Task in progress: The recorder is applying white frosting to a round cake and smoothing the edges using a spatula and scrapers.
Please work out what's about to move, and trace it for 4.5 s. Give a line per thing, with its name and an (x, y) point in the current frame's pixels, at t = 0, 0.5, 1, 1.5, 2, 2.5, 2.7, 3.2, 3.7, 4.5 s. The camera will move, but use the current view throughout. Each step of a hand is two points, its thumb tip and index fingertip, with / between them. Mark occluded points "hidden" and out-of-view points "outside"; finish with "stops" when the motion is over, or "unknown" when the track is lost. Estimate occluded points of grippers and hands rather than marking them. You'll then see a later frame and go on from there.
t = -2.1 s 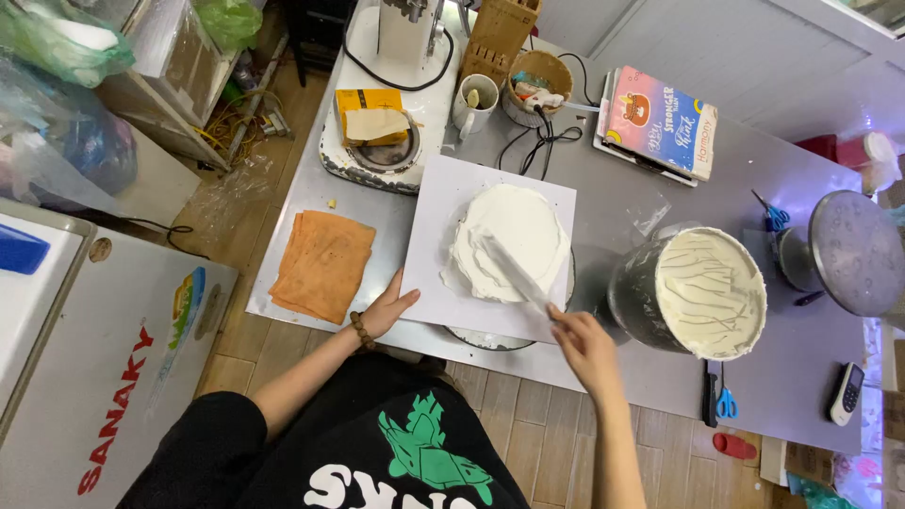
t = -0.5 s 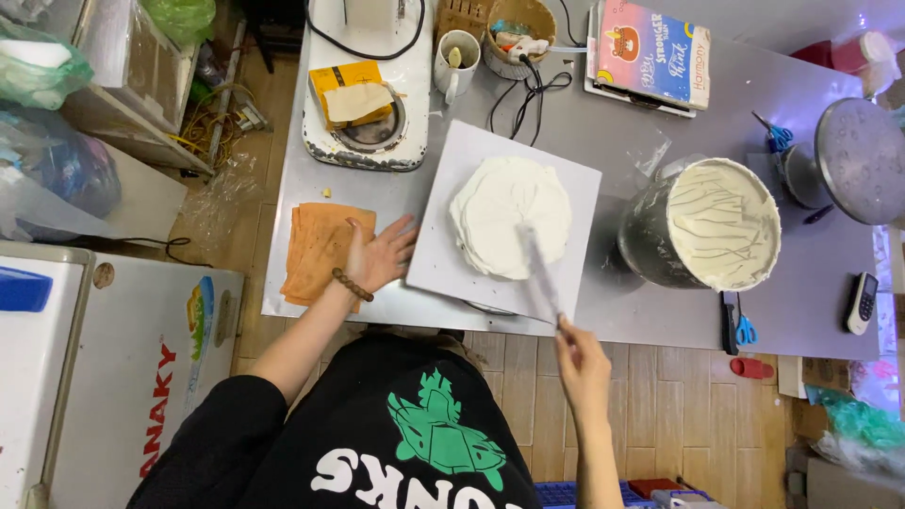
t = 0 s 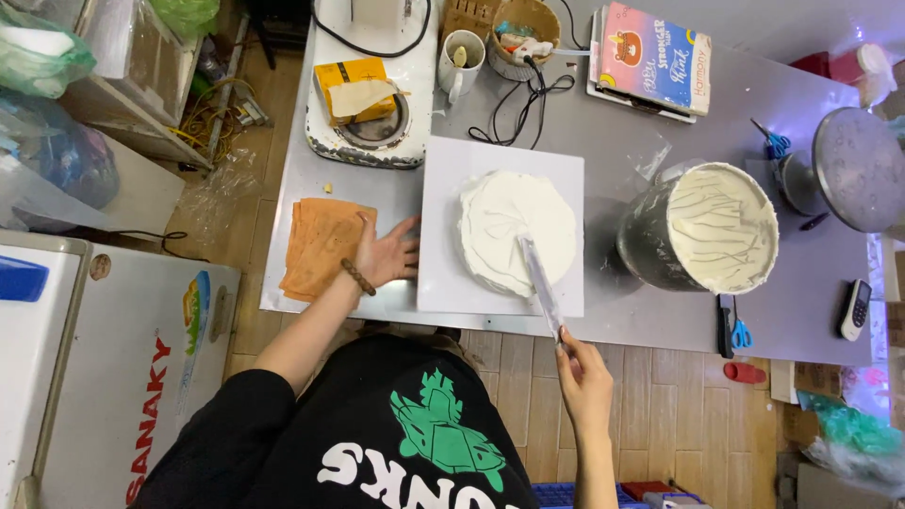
metal icing spatula with pink handle: (544, 294) (549, 281) (530, 285) (540, 288) (530, 279) (525, 284) (671, 252) (675, 364) (790, 254) (731, 241)
left hand: (361, 214)/(426, 221) (393, 229)/(456, 254) (398, 233)/(464, 258) (397, 227)/(450, 250) (363, 218)/(425, 224) (364, 234)/(429, 243) (379, 235)/(447, 256) (428, 275)/(469, 286) (464, 312)/(469, 289) (469, 319)/(464, 295)
right hand: (559, 350)/(566, 332) (562, 334)/(569, 316) (546, 337)/(552, 320) (553, 343)/(560, 324) (543, 332)/(550, 315) (541, 339)/(540, 320) (646, 301)/(660, 283) (647, 414)/(672, 397) (818, 272)/(811, 267) (745, 240)/(738, 241)

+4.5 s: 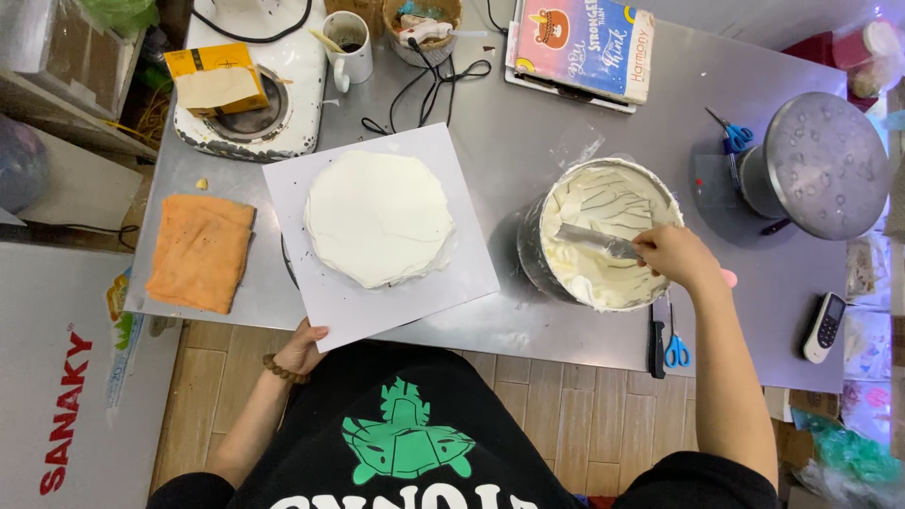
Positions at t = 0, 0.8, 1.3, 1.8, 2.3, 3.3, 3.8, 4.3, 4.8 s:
white frosted cake on square board: (379, 225) (380, 233) (371, 240) (383, 242) (369, 240) (339, 249) (357, 251) (374, 235) (372, 238)
metal icing spatula with pink handle: (625, 249) (399, 279) (285, 280) (254, 246) (273, 293) (246, 297) (352, 219) (672, 248) (621, 241)
left hand: (325, 328)/(341, 301) (236, 279)/(301, 260) (313, 312)/(322, 287) (343, 331)/(350, 302) (316, 321)/(324, 289) (223, 303)/(289, 277) (229, 306)/(284, 282) (282, 294)/(292, 273) (271, 279)/(284, 266)
right hand: (638, 248)/(634, 248) (447, 317)/(417, 274) (298, 276)/(305, 274) (270, 243)/(274, 238) (292, 287)/(305, 291) (259, 290)/(270, 291) (360, 235)/(395, 218) (687, 242)/(692, 247) (637, 242)/(629, 242)

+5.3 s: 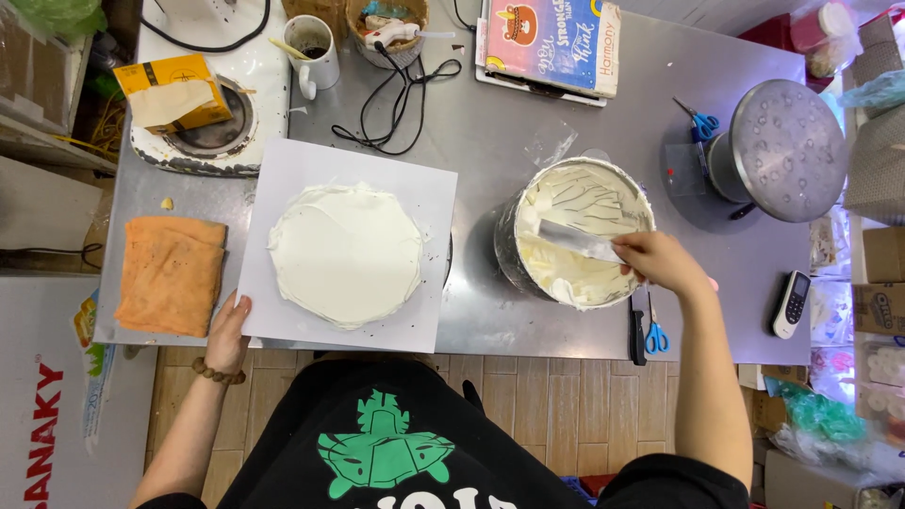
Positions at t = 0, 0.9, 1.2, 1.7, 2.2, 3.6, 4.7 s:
white frosted cake on square board: (348, 250) (337, 265) (331, 268) (334, 266) (324, 261) (352, 253) (332, 260)
metal icing spatula with pink handle: (604, 249) (210, 298) (226, 307) (192, 320) (213, 330) (229, 290) (211, 282)
left hand: (243, 297)/(257, 283) (251, 309)/(257, 308) (249, 304)/(255, 299) (262, 320)/(268, 313) (238, 294)/(245, 290) (349, 351)/(354, 316) (269, 324)/(273, 303)
right hand: (618, 249)/(611, 247) (223, 294)/(240, 290) (246, 300)/(253, 301) (201, 312)/(217, 313) (231, 325)/(230, 321) (243, 282)/(257, 282) (225, 269)/(225, 267)

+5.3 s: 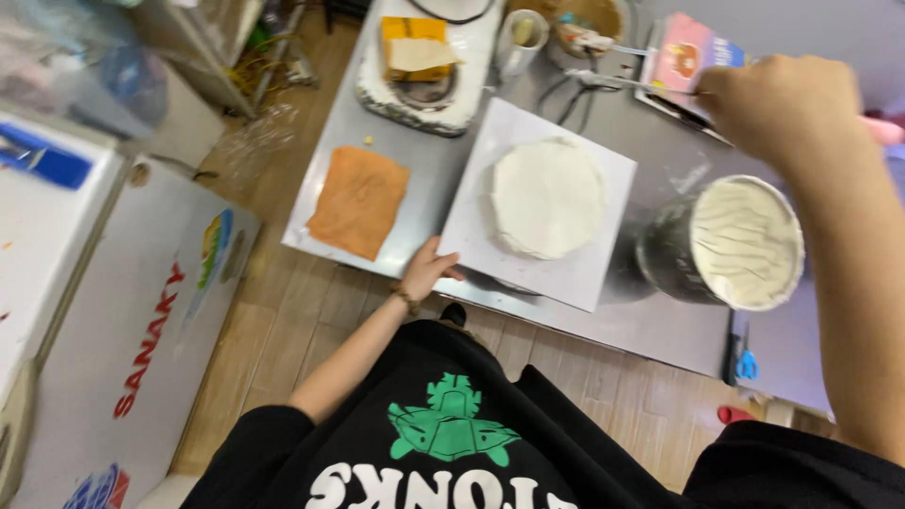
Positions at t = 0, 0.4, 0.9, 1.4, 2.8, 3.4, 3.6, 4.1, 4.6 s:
white frosted cake on square board: (544, 201) (541, 196) (529, 202) (523, 202) (553, 200) (547, 206) (552, 202) (551, 206) (546, 208)
metal icing spatula with pink handle: (679, 92) (836, 221) (757, 236) (773, 253) (637, 214) (528, 181) (519, 166) (521, 167) (528, 193)
left hand: (457, 254)/(457, 247) (458, 253)/(458, 244) (446, 233)/(443, 227) (442, 227)/(439, 222) (454, 222)/(449, 211) (506, 291)/(503, 269) (515, 296)/(510, 273) (518, 310)/(510, 282) (473, 279)/(465, 257)
right hand: (706, 103)/(704, 97) (859, 223)/(839, 217) (779, 237)/(768, 239) (788, 256)/(781, 255) (690, 234)/(655, 208) (552, 180)/(548, 179) (539, 160)/(538, 163) (541, 159)/(542, 164) (551, 184)/(554, 188)

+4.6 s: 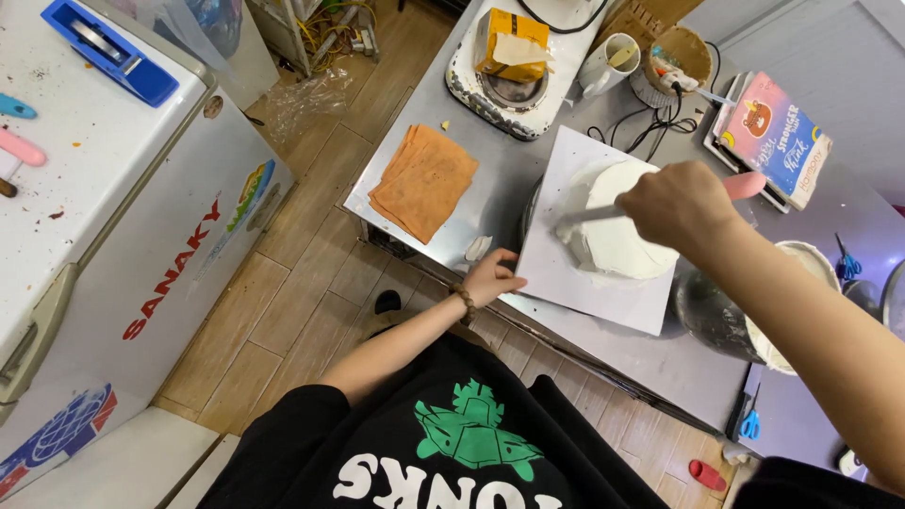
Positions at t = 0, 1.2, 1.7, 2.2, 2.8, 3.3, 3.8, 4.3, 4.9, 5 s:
metal icing spatula with pink handle: (618, 211) (625, 225) (645, 180) (628, 218) (620, 245) (614, 236) (606, 248) (607, 264) (606, 247) (608, 250)
left hand: (524, 282)/(517, 259) (553, 310)/(550, 274) (564, 331)/(562, 299) (526, 291)/(521, 256) (514, 227)/(503, 206) (561, 326)/(562, 306) (528, 287)/(524, 260) (512, 215)/(509, 210) (531, 280)/(534, 267) (519, 250)/(520, 232)
right hand: (647, 208)/(645, 212) (653, 217)/(653, 223) (666, 174)/(668, 183) (656, 215)/(664, 226) (647, 239)/(646, 243) (637, 231)/(639, 235) (640, 248)/(647, 257) (642, 265)/(651, 273) (641, 248)/(644, 253) (649, 250)/(654, 257)

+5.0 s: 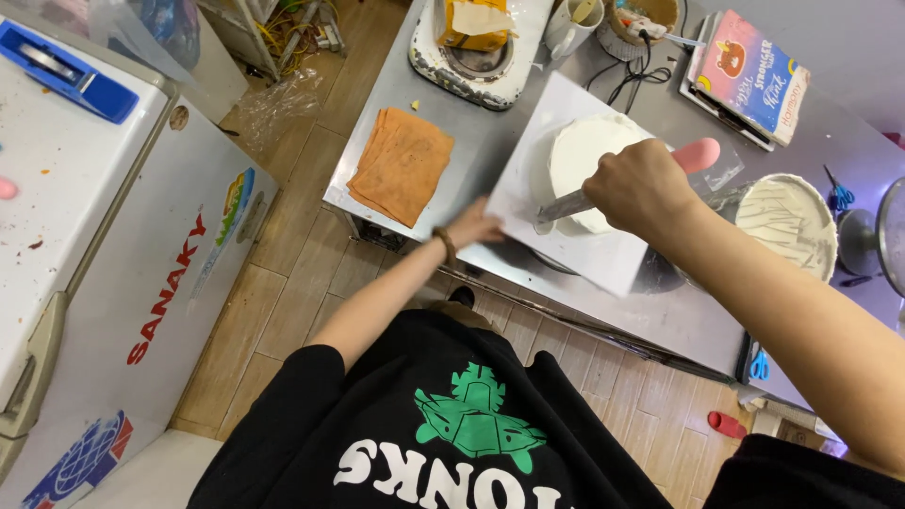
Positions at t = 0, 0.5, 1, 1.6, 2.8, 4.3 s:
white frosted cake on square board: (583, 178) (597, 187) (592, 190) (597, 175) (617, 191) (621, 189)
metal icing spatula with pink handle: (583, 201) (603, 214) (591, 231) (597, 219) (718, 333) (534, 293)
left hand: (502, 220)/(501, 202) (450, 166)/(496, 177) (431, 157)/(484, 159) (449, 170)/(511, 185) (522, 234)/(519, 227) (482, 254)/(483, 239)
right hand: (622, 195)/(628, 201) (643, 210)/(648, 218) (634, 227)/(638, 233) (640, 213)/(644, 221) (676, 365)/(702, 350) (559, 314)/(555, 302)

